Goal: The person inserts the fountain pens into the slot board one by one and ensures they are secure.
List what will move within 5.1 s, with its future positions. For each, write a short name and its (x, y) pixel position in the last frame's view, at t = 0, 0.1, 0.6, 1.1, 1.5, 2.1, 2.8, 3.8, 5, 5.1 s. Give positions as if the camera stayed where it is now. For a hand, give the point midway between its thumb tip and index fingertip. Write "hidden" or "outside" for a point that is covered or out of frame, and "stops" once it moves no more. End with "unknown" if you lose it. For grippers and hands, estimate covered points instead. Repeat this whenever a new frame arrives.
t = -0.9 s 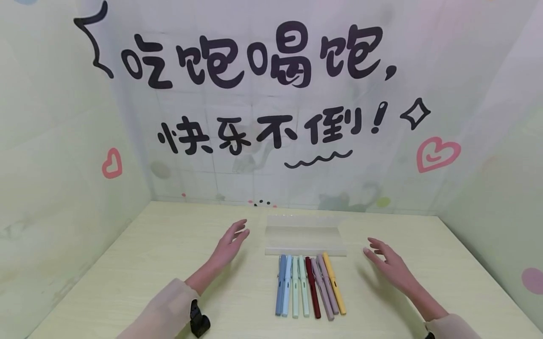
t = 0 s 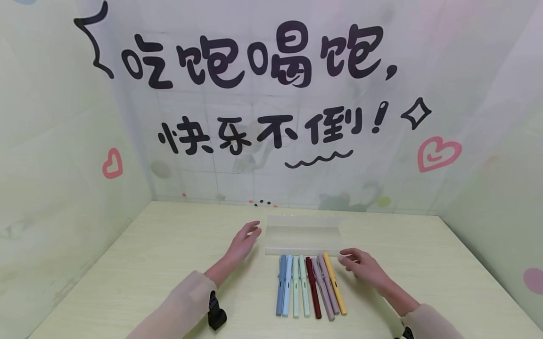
yellow fountain pen: (335, 283) (335, 283) (335, 284) (336, 283) (343, 282) (354, 270) (355, 256) (351, 223) (344, 224) (343, 225)
left hand: (252, 224) (253, 224) (255, 219) (261, 213) stops
right hand: (332, 256) (330, 256) (321, 259) (319, 259) (323, 256) (334, 245) (336, 232) (344, 202) (339, 207) (338, 206)

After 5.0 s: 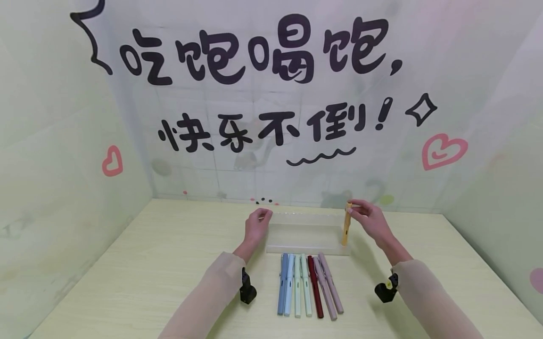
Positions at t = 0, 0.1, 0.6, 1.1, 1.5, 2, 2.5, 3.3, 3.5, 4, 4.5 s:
right hand: (341, 205) (341, 205) (338, 204) (338, 205) (338, 205) (341, 204) (345, 211) (332, 234) (325, 242) (318, 257) (317, 260)

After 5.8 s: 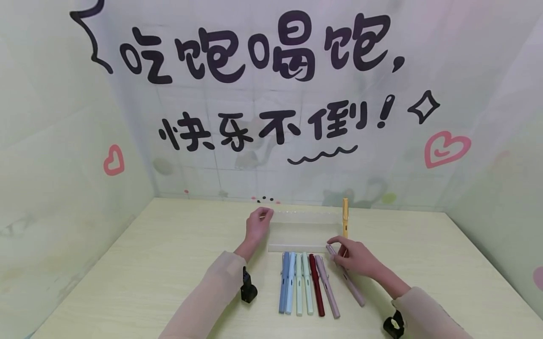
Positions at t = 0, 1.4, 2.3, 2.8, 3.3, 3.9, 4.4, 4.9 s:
purple fountain pen: (345, 275) (339, 242) (341, 222) (343, 216) (341, 220) stops
right hand: (323, 250) (329, 217) (334, 201) (339, 197) (335, 203) (333, 205) stops

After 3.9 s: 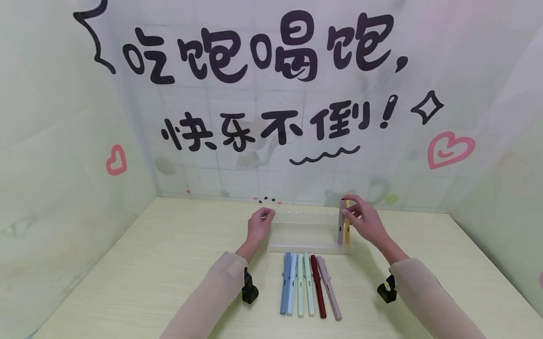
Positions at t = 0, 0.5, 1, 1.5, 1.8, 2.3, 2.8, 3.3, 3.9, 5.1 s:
right hand: (335, 205) (333, 206) (333, 206) (333, 207) (333, 207) (334, 207) (334, 207) (329, 219) (319, 238) (314, 264)

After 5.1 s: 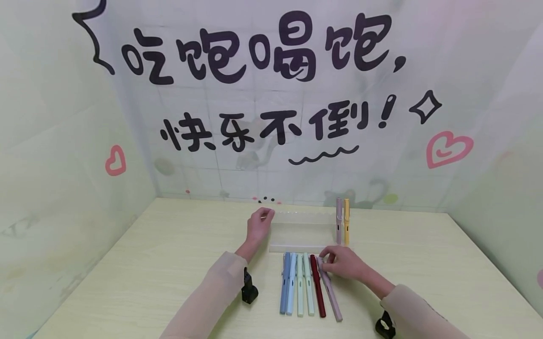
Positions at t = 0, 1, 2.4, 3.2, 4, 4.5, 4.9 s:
mauve fountain pen: (330, 289) (338, 288) (336, 252) (339, 227) (336, 219) (335, 222) (333, 222)
right hand: (313, 263) (315, 262) (321, 225) (327, 204) (330, 197) (326, 202) (324, 204)

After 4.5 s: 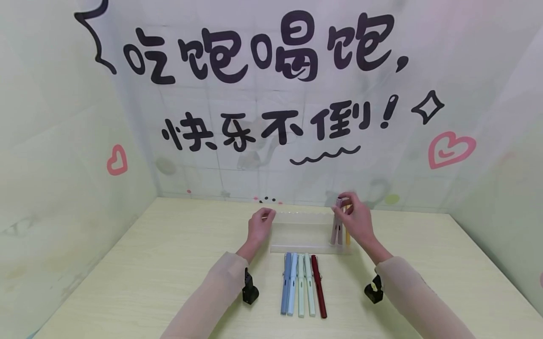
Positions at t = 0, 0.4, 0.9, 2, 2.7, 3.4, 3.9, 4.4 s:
right hand: (328, 202) (326, 204) (326, 204) (326, 206) (326, 206) (327, 207) (325, 220) (317, 234)

